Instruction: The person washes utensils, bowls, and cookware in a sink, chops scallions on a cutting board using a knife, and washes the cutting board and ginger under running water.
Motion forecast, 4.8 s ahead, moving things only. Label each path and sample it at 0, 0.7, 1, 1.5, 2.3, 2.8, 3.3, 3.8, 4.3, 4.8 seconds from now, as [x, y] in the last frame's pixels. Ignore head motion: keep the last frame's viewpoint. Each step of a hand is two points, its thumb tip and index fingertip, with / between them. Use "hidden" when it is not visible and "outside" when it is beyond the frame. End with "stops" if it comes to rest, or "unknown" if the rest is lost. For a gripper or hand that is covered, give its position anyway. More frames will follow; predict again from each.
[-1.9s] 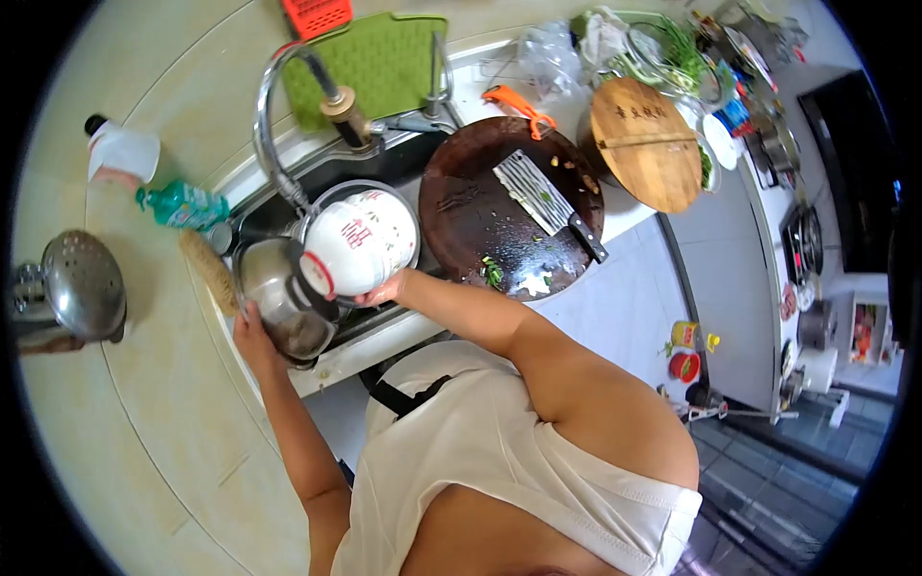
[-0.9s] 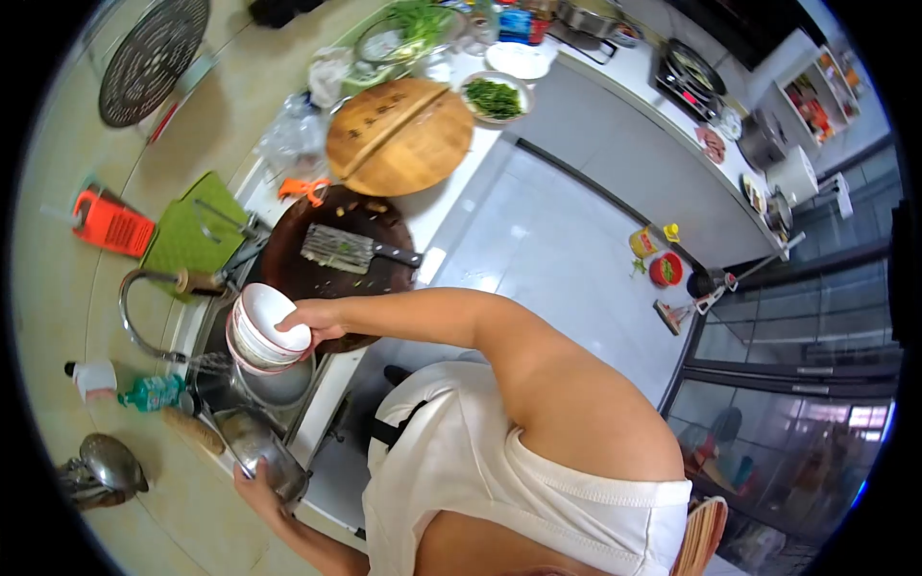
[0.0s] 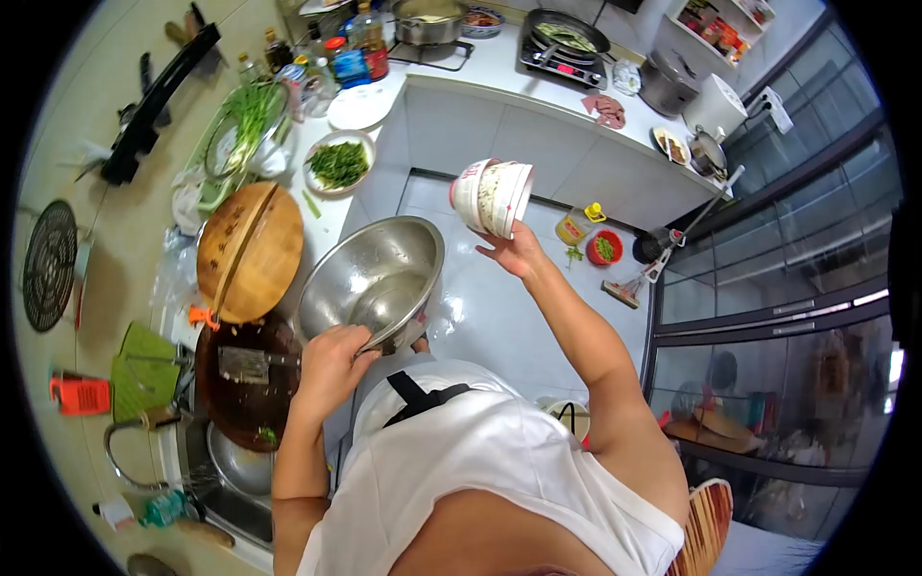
large steel basin: [370, 285] [478, 102] [501, 74] [572, 98] [636, 90] stops
stack of white patterned bowls: [491, 197] [602, 169] [610, 141] [641, 137] [671, 113] [636, 104] [639, 106] [642, 101] [643, 92] [640, 91]
left hand: [377, 355]/[364, 349] [463, 129]/[463, 127] [492, 94]/[492, 94] [550, 110]/[553, 110] [635, 109]/[636, 109] [637, 110]/[637, 109] [578, 108]/[578, 101] [437, 175]/[436, 179] [252, 237]/[240, 235] [237, 266]/[232, 264]
right hand: [498, 213]/[485, 208] [596, 171]/[591, 176] [609, 141]/[603, 146] [642, 132]/[637, 138] [675, 109]/[674, 114] [642, 105]/[640, 109] [643, 106]/[637, 110] [644, 96]/[644, 104] [643, 93]/[654, 93] [560, 114]/[555, 101]

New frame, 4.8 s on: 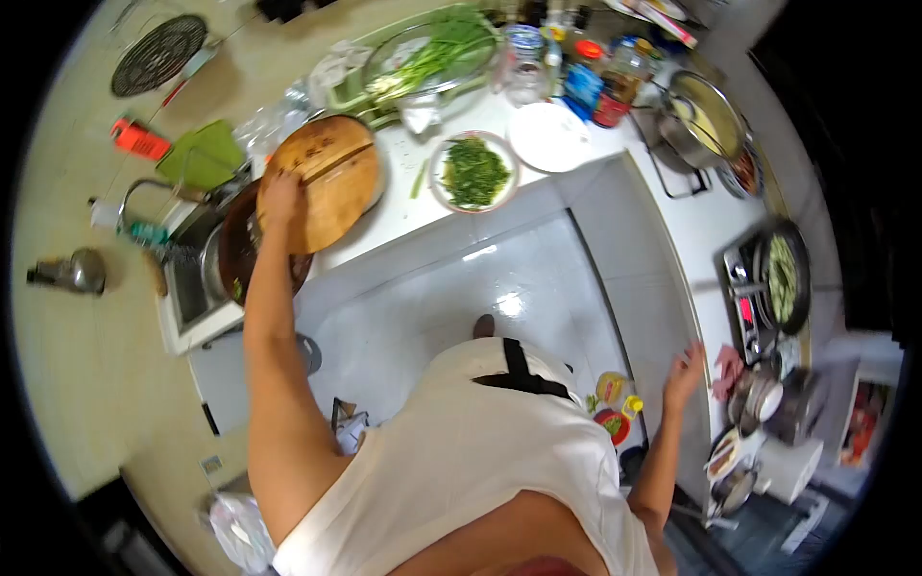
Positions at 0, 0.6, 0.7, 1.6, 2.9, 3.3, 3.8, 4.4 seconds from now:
bunch of scallions: [429, 60] [429, 60] [429, 60] [439, 50] [409, 17] [321, 21] [220, 113] [215, 135]
glass lid with black knob: [429, 66] [429, 66] [429, 66] [429, 66] [431, 55] [424, 54] [420, 53] [473, 64]
left hand: [299, 187]/[298, 180] [307, 183]/[304, 174] [307, 182]/[304, 174] [407, 93]/[388, 69] [381, 37]/[384, 29] [302, 49]/[311, 38] [212, 143]/[217, 129] [211, 164]/[214, 147]
right hand: [678, 358]/[691, 343] [628, 312]/[631, 299] [635, 311]/[636, 300] [611, 299]/[616, 300] [459, 67]/[456, 77] [458, 74]/[457, 70] [482, 63]/[476, 62] [559, 89]/[551, 84]

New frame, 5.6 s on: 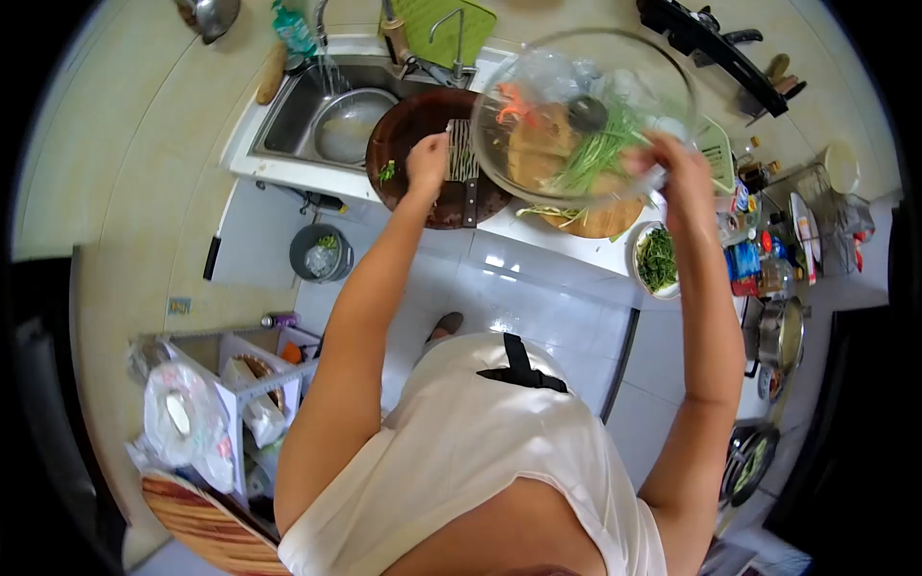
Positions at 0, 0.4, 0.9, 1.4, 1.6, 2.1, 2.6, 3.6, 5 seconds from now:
glass lid with black knob: [585, 115] [515, 75] [667, 221] [725, 422] [752, 461] [777, 464] [759, 466] [750, 463] [750, 463]
left hand: [447, 135]/[446, 140] [416, 116]/[432, 122] [569, 181]/[585, 165] [706, 385]/[705, 383] [709, 408]/[703, 407] [708, 364]/[701, 365] [690, 351]/[685, 352] [667, 385]/[662, 383] [453, 315]/[470, 313]
right hand: [659, 138]/[644, 140] [569, 77]/[563, 89] [738, 288]/[707, 254] [748, 438]/[745, 420] [763, 470]/[759, 462] [785, 470]/[786, 478] [768, 463]/[773, 469] [684, 546]/[690, 549] [594, 355]/[600, 339]

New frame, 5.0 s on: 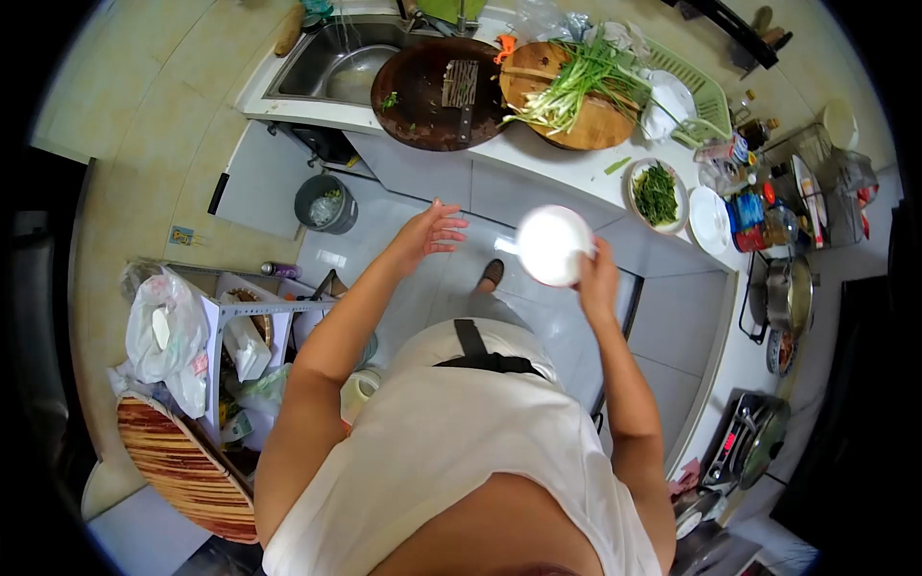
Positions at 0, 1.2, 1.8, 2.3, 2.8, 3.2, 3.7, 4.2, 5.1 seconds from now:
small white bowl: [553, 245] [389, 56] [400, 53] stops
small pile of chopped scallion bits: [390, 101] [390, 101] [393, 107] [397, 112] [413, 68] [398, 60] stops
left hand: [436, 200]/[456, 209] [373, 65]/[378, 65] [367, 79]/[372, 83] [361, 92]/[369, 92] [366, 90]/[372, 89] [388, 100]/[393, 84] [394, 95]/[397, 94] [389, 80]/[388, 82] [380, 46]/[378, 45]
right hand: [585, 256]/[591, 242] [455, 78]/[456, 76] [397, 97]/[400, 90] [385, 101]/[388, 95] [390, 52]/[392, 50] [395, 40]/[394, 36] [432, 98]/[435, 98] [414, 125]/[417, 125] [405, 51]/[412, 50]

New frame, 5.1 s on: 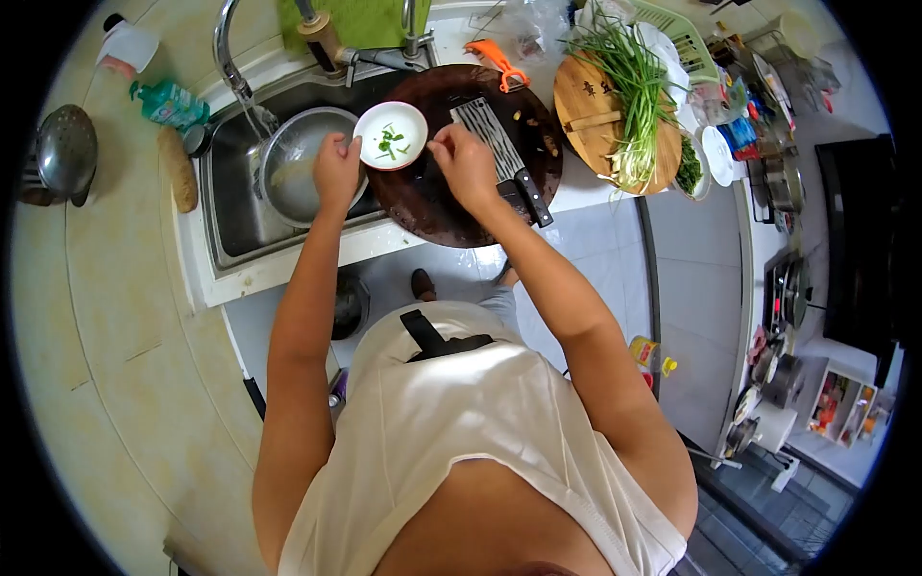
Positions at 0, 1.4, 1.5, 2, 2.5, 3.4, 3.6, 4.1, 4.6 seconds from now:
small white bowl: [390, 135] [724, 227] [720, 209] [664, 177] [671, 180] stops
bunch of scallions: [635, 104] [635, 104] [635, 104] [635, 104] [638, 107] [652, 69] [593, 51] [404, 73] [372, 94]
small pile of chopped scallion bits: [389, 143] [714, 224] [711, 206] [653, 179] [663, 178] [684, 177] [684, 177] hidden hidden
left hand: [357, 141]/[346, 137] [471, 151]/[472, 160] [477, 150]/[476, 156] [600, 114]/[582, 105] [667, 98]/[631, 88] [655, 90]/[651, 68] [587, 85]/[586, 59] [377, 138]/[386, 89] [365, 135]/[367, 78]
right hand: [432, 147]/[439, 141] [717, 249]/[710, 243] [718, 234]/[711, 228] [669, 196]/[661, 193] [695, 165]/[692, 155] [687, 134]/[679, 129] [694, 116]/[686, 108] [641, 87]/[641, 83] [514, 199]/[524, 179]

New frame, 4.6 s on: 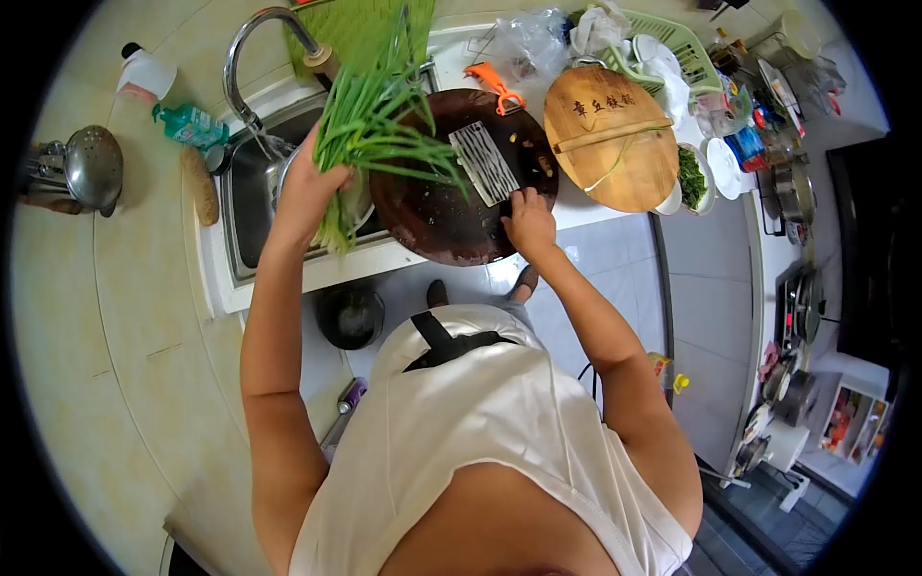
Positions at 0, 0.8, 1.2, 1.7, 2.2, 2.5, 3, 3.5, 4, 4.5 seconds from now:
bunch of scallions: [357, 132] [419, 130] [388, 177] [390, 188] [378, 204] [366, 179] [597, 47] [620, 108] [614, 113] [614, 113]
cleaver with black handle: [490, 171] [520, 196] [500, 169] [447, 154] [427, 149] [472, 118] [532, 189] [539, 219] [523, 201] [519, 198]
left hand: [351, 170]/[353, 118] [394, 156]/[396, 126] [377, 191]/[382, 179] [387, 200]/[392, 182] [380, 214]/[385, 190] [349, 201]/[366, 158] [628, 58]/[637, 25] [645, 127]/[645, 90] [451, 141]/[450, 137] [451, 128]/[447, 130]
right hand: [506, 219]/[516, 200] [553, 246]/[559, 224] [536, 222]/[547, 205] [470, 176]/[475, 171] [460, 180]/[466, 173] [493, 171]/[506, 161] [553, 232]/[563, 222] [555, 249]/[563, 237] [547, 248]/[555, 238] [542, 248]/[551, 239]

